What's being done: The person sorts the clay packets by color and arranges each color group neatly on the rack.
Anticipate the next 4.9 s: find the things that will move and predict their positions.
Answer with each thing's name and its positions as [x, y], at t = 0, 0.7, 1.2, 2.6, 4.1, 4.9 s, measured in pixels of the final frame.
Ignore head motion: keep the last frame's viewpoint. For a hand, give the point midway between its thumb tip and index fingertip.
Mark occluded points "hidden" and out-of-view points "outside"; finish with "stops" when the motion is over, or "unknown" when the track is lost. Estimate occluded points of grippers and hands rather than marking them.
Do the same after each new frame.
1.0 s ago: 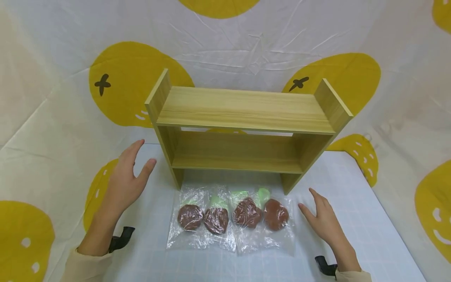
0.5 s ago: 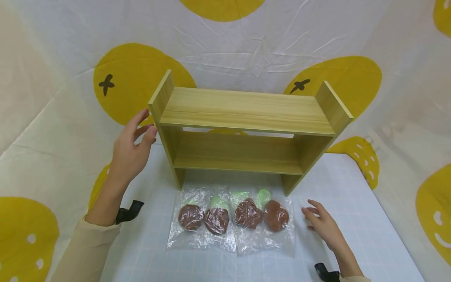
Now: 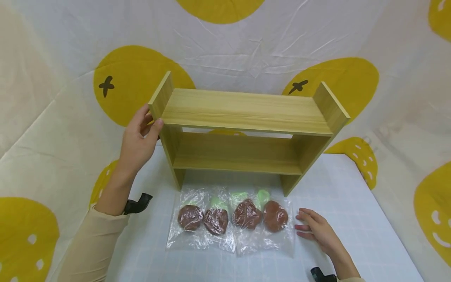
brown clay packet: [276, 219] [276, 219] [276, 219] [278, 216] [242, 193] [212, 182]
right hand: [301, 214] [297, 214] [293, 224] [290, 221] [255, 193] [222, 182]

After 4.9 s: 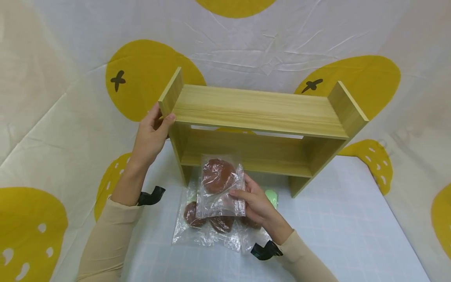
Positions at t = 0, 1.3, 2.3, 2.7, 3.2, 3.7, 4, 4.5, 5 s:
brown clay packet: [220, 181] [201, 167] [200, 163] [201, 155] [202, 152] [202, 152] [203, 147] stops
right hand: [230, 181] [206, 177] [200, 187] [202, 177] [203, 177] [203, 180] [203, 174] [205, 172] [212, 180]

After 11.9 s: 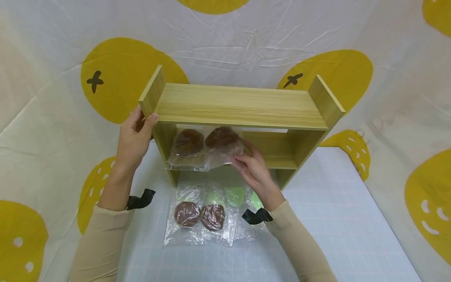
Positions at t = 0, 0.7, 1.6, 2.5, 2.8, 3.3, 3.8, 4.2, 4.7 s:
right hand: [238, 148] [241, 151] [253, 171] [249, 199] [247, 205] [244, 205] [238, 211] [233, 209] [227, 215]

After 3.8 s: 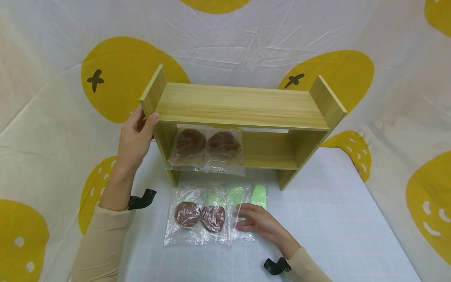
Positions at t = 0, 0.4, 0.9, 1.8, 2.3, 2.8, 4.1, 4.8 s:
brown clay packet: [214, 217] [213, 216] [215, 213] [218, 213] [219, 217] [220, 225] [257, 174] [259, 163]
right hand: [239, 211] [233, 210] [227, 215] [231, 217] [236, 220] [242, 223] [268, 185] [274, 179]

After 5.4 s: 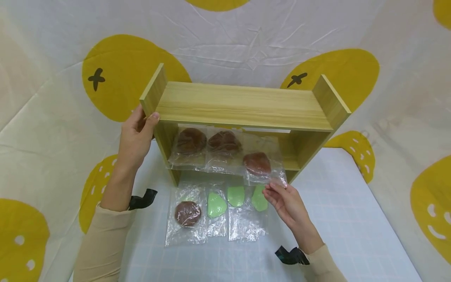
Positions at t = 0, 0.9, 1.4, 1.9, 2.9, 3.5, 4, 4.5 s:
right hand: [270, 185] [266, 179] [250, 193] [221, 212] [208, 213] [203, 218] [196, 219] [196, 217]

